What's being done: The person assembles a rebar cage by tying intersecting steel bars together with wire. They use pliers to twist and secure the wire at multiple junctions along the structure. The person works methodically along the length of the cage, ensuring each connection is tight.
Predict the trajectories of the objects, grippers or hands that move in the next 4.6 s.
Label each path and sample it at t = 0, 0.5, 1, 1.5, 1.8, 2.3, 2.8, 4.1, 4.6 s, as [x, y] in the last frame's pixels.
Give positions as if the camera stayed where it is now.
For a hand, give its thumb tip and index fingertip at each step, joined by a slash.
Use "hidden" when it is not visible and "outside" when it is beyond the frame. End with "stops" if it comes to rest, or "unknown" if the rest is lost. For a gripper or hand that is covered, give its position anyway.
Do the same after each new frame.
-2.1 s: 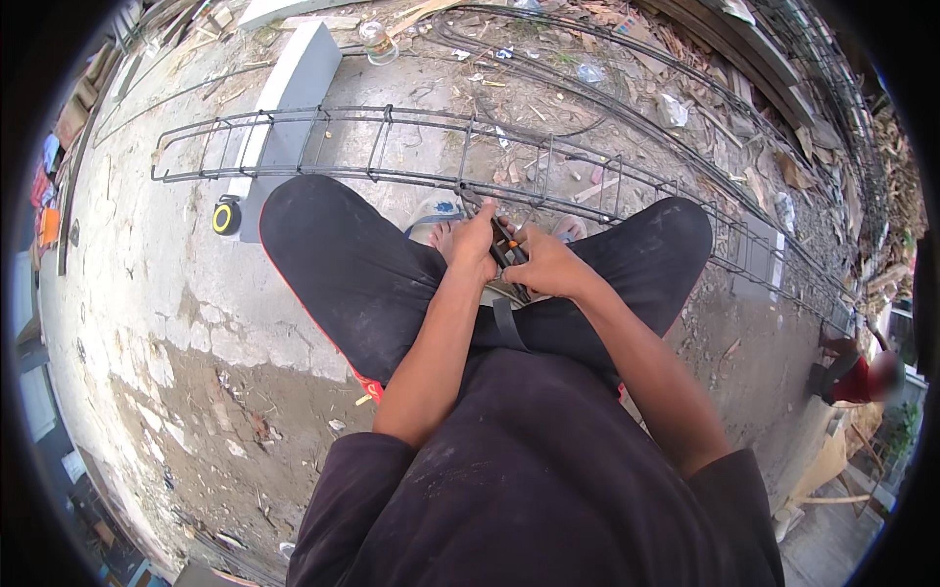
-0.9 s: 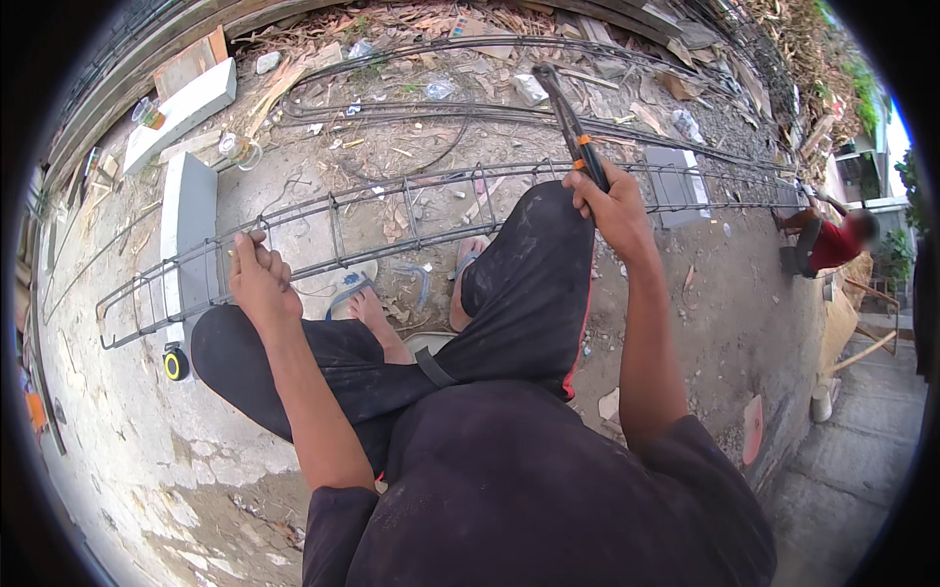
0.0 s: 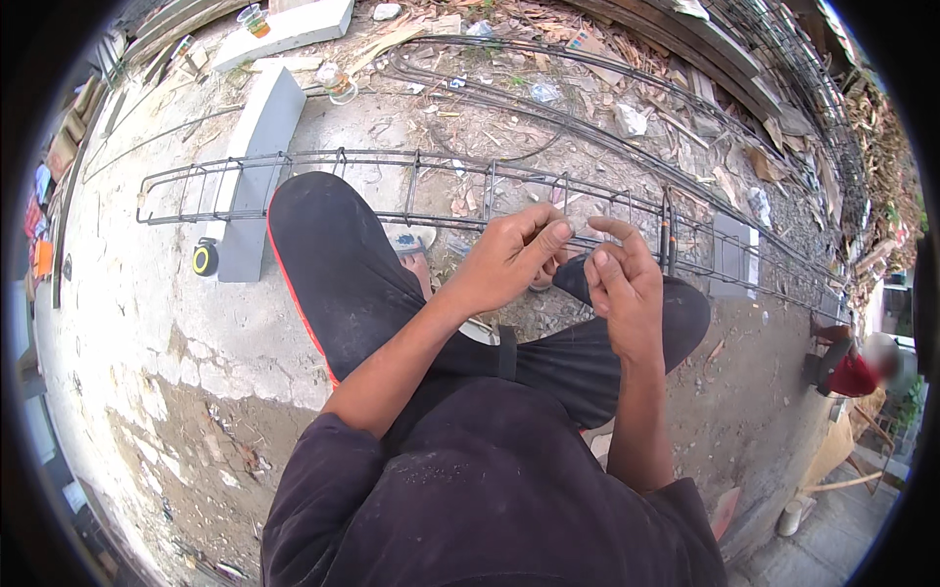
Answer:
thin piece of tie wire: [579, 235] [575, 222] [483, 168] [491, 164] [494, 164] [494, 176] [492, 175] [500, 169] [501, 167]
left hand: [567, 231]/[563, 246] [567, 210]/[540, 242] [480, 190]/[464, 191] [488, 178]/[482, 177] [491, 164]/[485, 165] [496, 161]/[487, 160] [498, 160]/[489, 161] stops
right hand: [603, 247]/[594, 224] [600, 225]/[584, 211] [504, 143]/[491, 147] [505, 157]/[500, 159] [508, 166]/[505, 166] [500, 190]/[494, 188] [480, 187]/[487, 195] [495, 189]/[491, 206] [496, 187]/[506, 201]

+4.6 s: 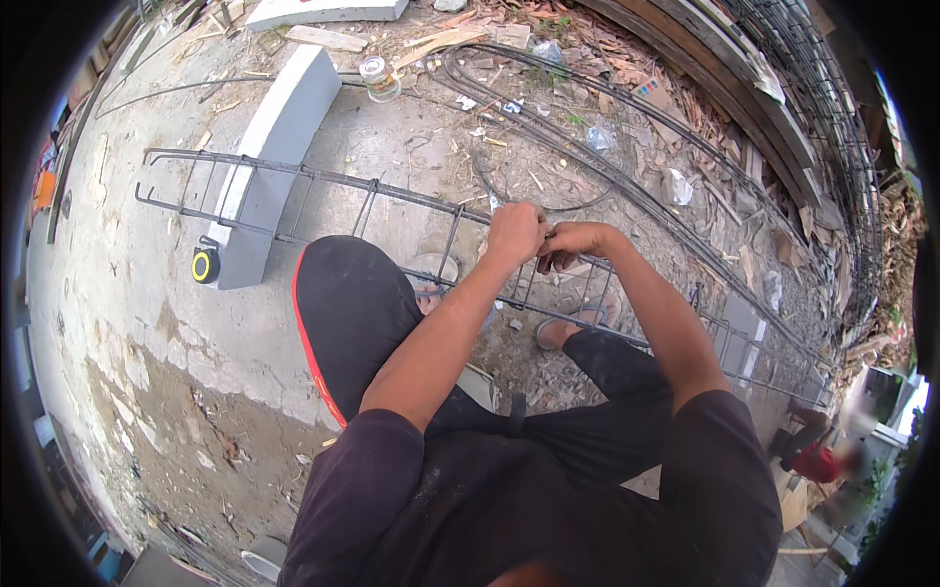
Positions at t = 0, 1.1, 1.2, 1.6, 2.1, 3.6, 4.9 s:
black pliers with orange-banded handles: [691, 324] [691, 324] [691, 324] [691, 324] [691, 324] [691, 319] [595, 199]
thin piece of tie wire: [545, 232] [555, 220] [549, 229] [532, 232] [549, 222] [538, 225] [522, 223]
left hand: [547, 227]/[538, 225] [544, 226]/[534, 222] [544, 226]/[533, 222] [541, 222]/[530, 214] [536, 218]/[514, 203] [544, 221]/[534, 210] [534, 123]/[534, 117]
right hand: [534, 254]/[540, 267] [571, 221]/[575, 225] [564, 230]/[560, 234] [525, 246]/[520, 248] [571, 222]/[570, 220] [679, 326]/[696, 319] [636, 187]/[631, 170]

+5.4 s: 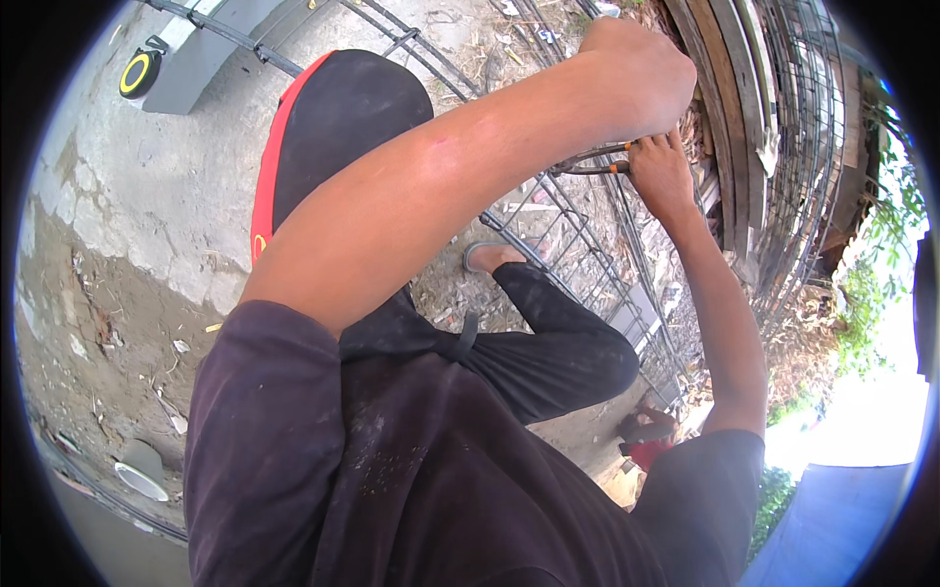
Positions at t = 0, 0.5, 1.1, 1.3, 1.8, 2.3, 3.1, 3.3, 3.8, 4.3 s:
black pliers with orange-banded handles: [605, 160] [607, 169] [612, 178] [608, 176] [611, 184] [626, 167] [618, 173] [608, 180] [605, 170] [601, 212]
left hand: [654, 99]/[649, 96] [660, 117]/[659, 111] [654, 125]/[654, 119] [656, 126]/[653, 118] [650, 131]/[643, 126] [654, 132]/[651, 126] [660, 136]/[656, 126] [664, 137]/[657, 130] [659, 126]/[658, 120] [671, 111]/[665, 98]
right hand: [640, 159]/[640, 151] [628, 164]/[638, 157] [628, 184]/[625, 154] [620, 183]/[635, 185] [613, 206]/[622, 193] [621, 161]/[623, 142] [626, 165]/[620, 143] [615, 180]/[626, 182] [617, 169]/[618, 145] [592, 233]/[599, 234]

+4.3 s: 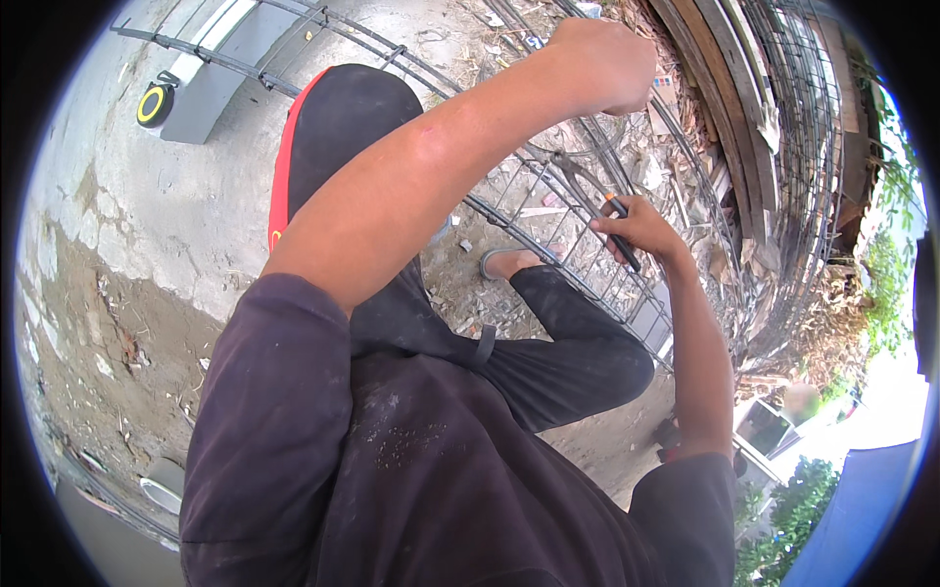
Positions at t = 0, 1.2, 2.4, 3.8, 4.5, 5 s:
black pliers with orange-banded handles: [602, 198] hidden [608, 272] stops
thin piece of tie wire: hidden hidden hidden [443, 282] [603, 291] [607, 275]
left hand: [645, 82]/[639, 73] [612, 245]/[587, 250] [644, 197]/[631, 168] [606, 172]/[594, 139] [624, 296]/[618, 273] [630, 268]/[622, 251]
right hand: [597, 221]/[605, 223] [621, 245]/[615, 225] [467, 283]/[464, 278] [455, 284]/[447, 279] [599, 300]/[601, 286] [581, 299]/[576, 286]

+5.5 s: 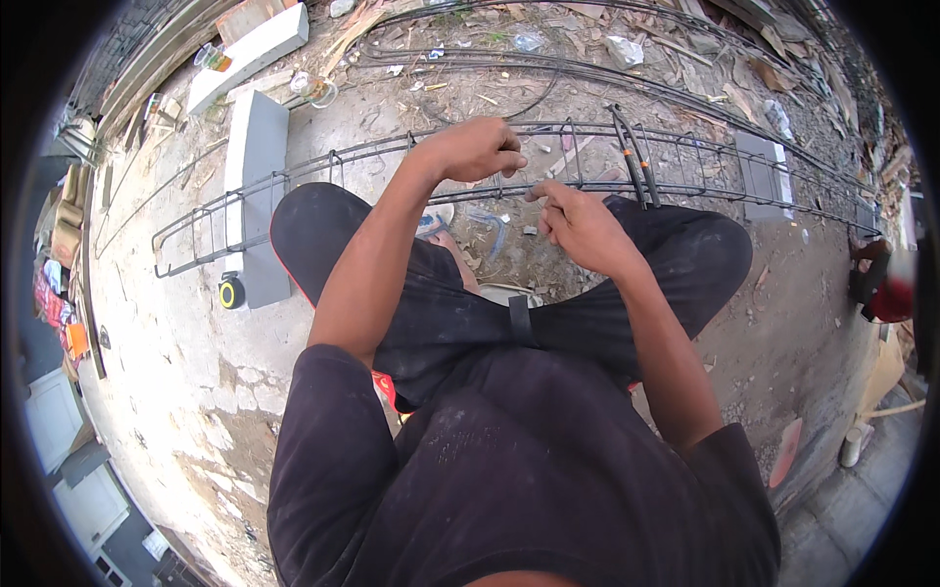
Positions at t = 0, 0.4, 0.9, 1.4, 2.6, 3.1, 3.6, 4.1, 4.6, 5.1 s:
thin piece of tie wire: [526, 179] [494, 205] [494, 197] [489, 191] [499, 183] [498, 178] [514, 191] [511, 204] [515, 194] [507, 191]
left hand: [525, 163]/[502, 171] [509, 184]/[465, 187] [500, 187]/[463, 188] [497, 180]/[474, 187] [495, 180]/[485, 183] [499, 192]/[488, 185] [500, 190]/[492, 184] [491, 205]/[489, 192] [524, 217]/[513, 219] [500, 187]/[504, 196]
right hand: [553, 213]/[533, 208] [499, 240]/[486, 238] [496, 221]/[487, 218] [499, 211]/[489, 205] [520, 189]/[521, 190] [513, 177]/[513, 167] [525, 204]/[533, 194] [512, 213]/[519, 207] [508, 175]/[526, 176] [510, 187]/[518, 189]

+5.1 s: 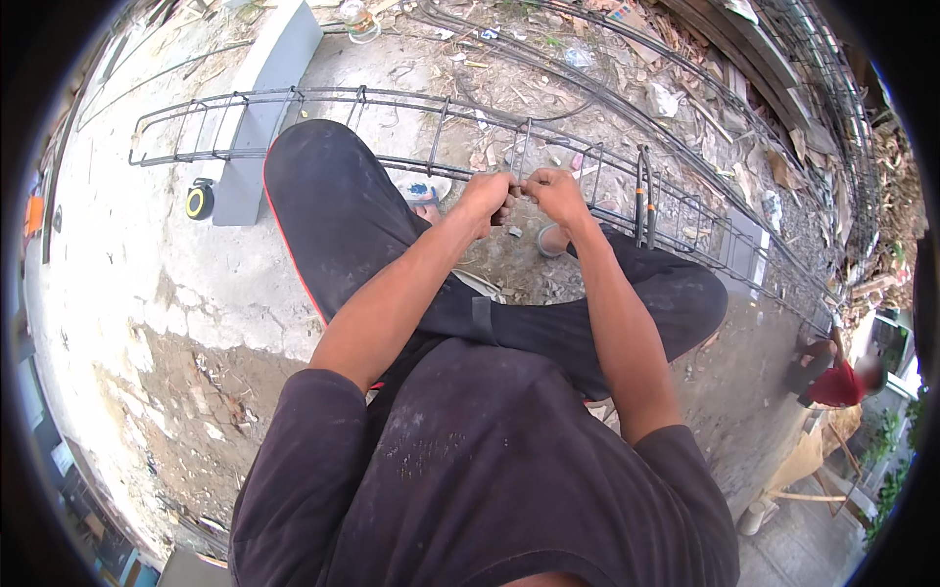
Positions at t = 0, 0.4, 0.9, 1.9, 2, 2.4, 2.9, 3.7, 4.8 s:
black pliers with orange-banded handles: [645, 198] [645, 198] [645, 198] [645, 198] [645, 198] [645, 181] [645, 185] [575, 204] [545, 248]
left hand: [515, 182]/[516, 193] [531, 165]/[526, 183] [528, 204]/[498, 212] [520, 200]/[499, 196] [514, 195]/[489, 192] [518, 183]/[524, 209] [526, 206]/[526, 212] [530, 216]/[520, 215] [545, 193]/[552, 214]
right hand: [521, 186]/[526, 190] [517, 191]/[520, 197] [545, 181]/[559, 146] [498, 204]/[496, 209] [521, 209]/[524, 216] [630, 198]/[654, 195] [634, 189]/[634, 204] [601, 227]/[605, 225] [545, 274]/[556, 255]

